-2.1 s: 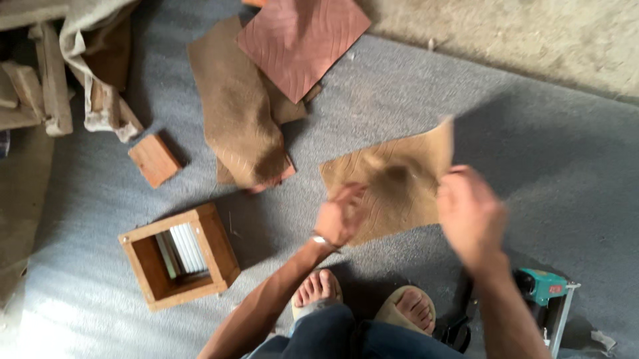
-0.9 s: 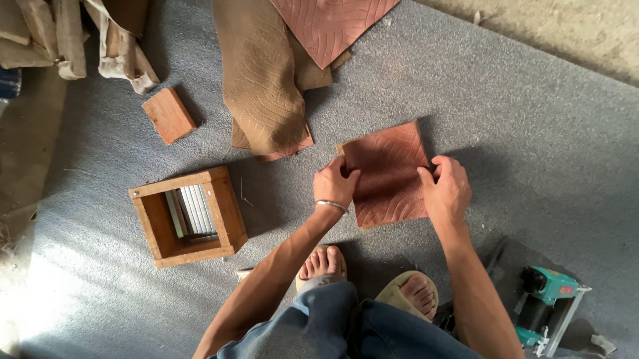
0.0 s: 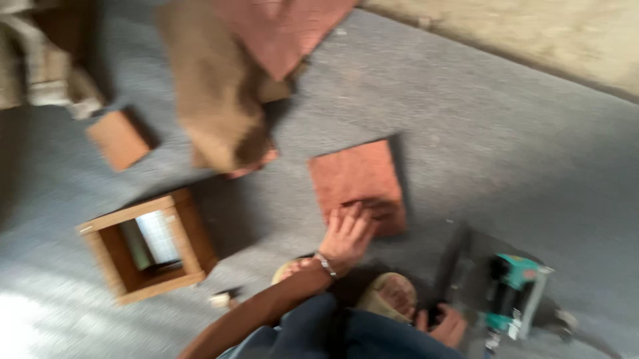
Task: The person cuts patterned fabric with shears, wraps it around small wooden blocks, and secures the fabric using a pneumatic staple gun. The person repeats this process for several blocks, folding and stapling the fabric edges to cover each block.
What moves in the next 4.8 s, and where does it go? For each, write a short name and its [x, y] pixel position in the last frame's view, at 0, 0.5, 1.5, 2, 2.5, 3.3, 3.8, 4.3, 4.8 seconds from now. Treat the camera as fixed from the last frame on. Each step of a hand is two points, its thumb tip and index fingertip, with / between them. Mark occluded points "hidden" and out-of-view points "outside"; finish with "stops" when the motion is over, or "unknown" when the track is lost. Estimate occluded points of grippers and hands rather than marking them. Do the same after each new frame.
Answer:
pink and tan patterned fabric piece: [357, 184] [354, 186] [359, 198] [346, 212] [340, 221] [328, 222] [383, 212] [364, 203] [364, 203]
pink and tan patterned fabric piece: hidden hidden hidden hidden hidden hidden [346, 232] [261, 230] [261, 230]
small wooden block: [119, 140] [119, 140] [119, 140] [119, 140] [119, 140] [119, 140] [119, 140] [108, 153] [243, 149]
black-handled shears: [446, 294] [433, 296] [426, 257] [416, 241] [400, 244] [455, 213] [472, 229] stops
left hand: [367, 242]/[371, 218] [365, 228]/[368, 212] [380, 253]/[381, 240] [374, 259]/[372, 250] [374, 262]/[373, 252] [355, 252]/[350, 243] [334, 228]/[334, 224] [133, 151]/[81, 157] [233, 152]/[217, 132]
right hand: [424, 312]/[443, 304] [426, 332]/[439, 321] [414, 302]/[444, 285] [411, 271]/[438, 259] [400, 253]/[418, 234] [409, 218]/[423, 218] [380, 226]/[382, 236] [479, 236]/[505, 229] [482, 294]/[511, 299]

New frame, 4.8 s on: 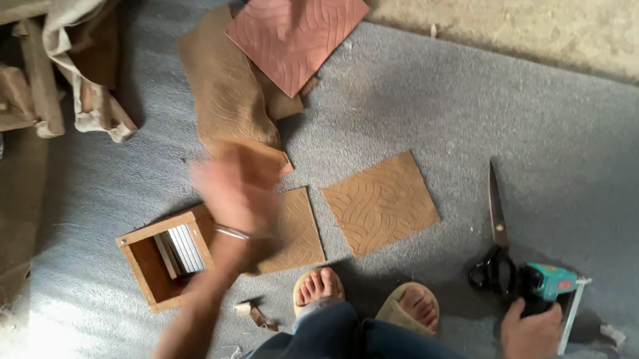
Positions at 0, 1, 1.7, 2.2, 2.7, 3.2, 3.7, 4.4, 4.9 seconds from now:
pink and tan patterned fabric piece: [381, 203] [397, 217] [385, 206] [385, 205] [380, 217] [373, 209] [393, 219] [390, 215] [386, 225]
small wooden block: [255, 162] [381, 213] [381, 213] [384, 210] [384, 219] [382, 213] hidden hidden hidden
teal pneumatic staple gun: [547, 299] [588, 300] [416, 228] [485, 204] [500, 204] [500, 204] [497, 204] [416, 240] [420, 238]
left hand: [246, 164]/[231, 147] [373, 191]/[368, 181] [353, 237]/[359, 218] [388, 267]/[392, 263] [384, 229]/[399, 217] [377, 232]/[381, 209] [380, 240]/[382, 202] [378, 240]/[373, 222] [363, 237]/[356, 202]
right hand: [518, 303]/[552, 309] [559, 304]/[579, 316] [407, 248]/[418, 242] [465, 217]/[501, 197] [401, 214]/[408, 205] [398, 196]/[395, 192] [442, 222]/[453, 208] [415, 267]/[424, 244] [424, 262]/[435, 233]

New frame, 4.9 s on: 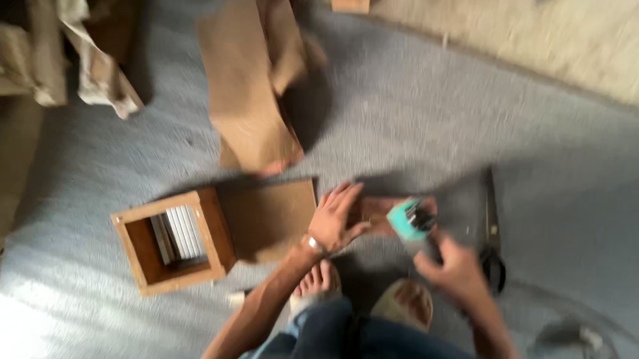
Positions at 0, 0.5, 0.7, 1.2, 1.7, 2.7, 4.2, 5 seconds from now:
pink and tan patterned fabric piece: [379, 213] [385, 222] [395, 229] [392, 227] [393, 228] [380, 175] [383, 175] [387, 180]
teal pneumatic staple gun: [419, 227] [487, 208] [487, 208] [487, 208] [487, 208] [487, 208] [425, 237] [412, 244]
left hand: [359, 223]/[356, 187] [388, 241]/[373, 203] [381, 249]/[378, 209] [382, 241]/[380, 225] [382, 237]/[383, 224] [385, 212]/[379, 195] [384, 209]/[381, 193] [370, 195]/[369, 175]
right hand: [420, 251]/[431, 224] [392, 235]/[396, 217] [394, 237]/[397, 216] [408, 243]/[416, 233] [405, 241]/[410, 233] [395, 204]/[404, 202] [421, 257]/[428, 248] [409, 260]/[417, 253]

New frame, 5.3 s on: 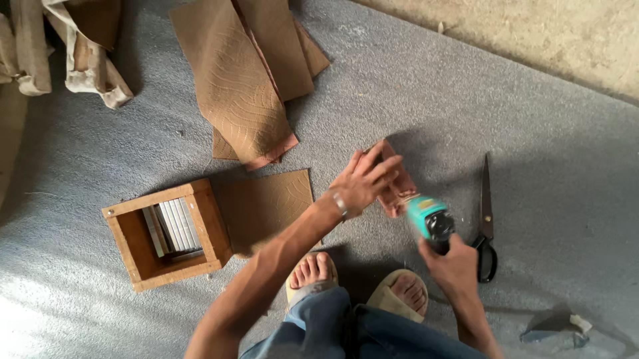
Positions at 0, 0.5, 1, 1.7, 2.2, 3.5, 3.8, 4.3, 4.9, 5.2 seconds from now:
pink and tan patterned fabric piece: [391, 182] [381, 197] [383, 212] [381, 215] [375, 213] [371, 181] [372, 182] [376, 179] [377, 184] [378, 184]
teal pneumatic staple gun: [432, 223] [458, 225] [458, 225] [458, 225] [458, 225] [458, 225] [449, 214] [410, 222] [402, 233] [397, 231]
left hand: [362, 190]/[395, 173] [363, 219]/[364, 189] [363, 220]/[363, 199] [370, 224]/[369, 212] [373, 218]/[368, 206] [367, 200]/[353, 195] [368, 199]/[350, 183] [368, 199]/[356, 156] [359, 186]/[354, 166] [355, 178]/[357, 164]
right hand: [421, 240]/[434, 233] [396, 236]/[410, 216] [380, 219]/[395, 199] [399, 226]/[403, 215] [392, 218]/[399, 210] [419, 229]/[447, 216] [433, 236]/[461, 217] [406, 242]/[414, 236] [398, 250]/[405, 244] [396, 251]/[403, 242]

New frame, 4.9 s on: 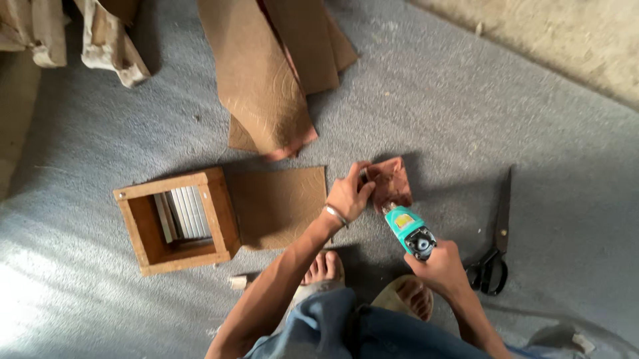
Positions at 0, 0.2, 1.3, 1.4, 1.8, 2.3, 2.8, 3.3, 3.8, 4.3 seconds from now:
pink and tan patterned fabric piece: [388, 182] [390, 183] [163, 132] stops
pink and tan patterned fabric piece: [278, 206] [278, 206] [282, 211] [284, 216] [367, 192] [366, 163] stops
teal pneumatic staple gun: [412, 235] [406, 232] [543, 274] stops
brown fabric scrap: hidden hidden hidden hidden hidden outside outside outside outside [206, 8]
left hand: [371, 183]/[367, 162] [368, 175]/[370, 161] [252, 171]/[246, 161] [272, 190]/[268, 177] [367, 170]/[357, 162] [343, 75]/[331, 41] [345, 58]/[335, 24] [352, 65]/[344, 34] [348, 63]/[339, 31] [346, 64]/[339, 32]

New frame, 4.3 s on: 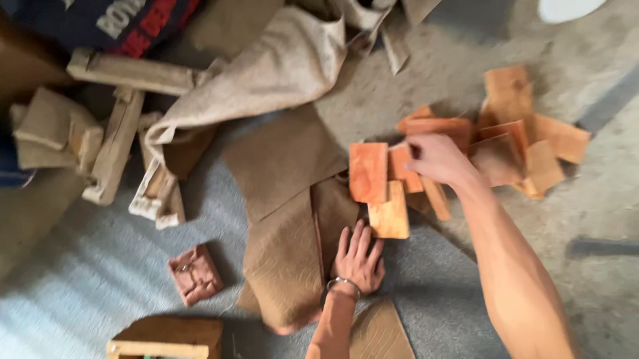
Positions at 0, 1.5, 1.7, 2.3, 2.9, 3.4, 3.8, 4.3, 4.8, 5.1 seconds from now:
pink and tan patterned fabric piece: [379, 334] [379, 334] [379, 334] [351, 357] outside outside outside stops
orange-brown wooden block: hidden [478, 301] [446, 358] outside outside outside outside outside outside outside
left hand: [381, 259]/[381, 232] [387, 260]/[386, 233] [388, 258]/[387, 231] outside/[329, 352] outside outside outside outside outside outside
right hand: [409, 162]/[406, 149] [497, 321]/[478, 306] outside outside outside outside outside outside outside outside

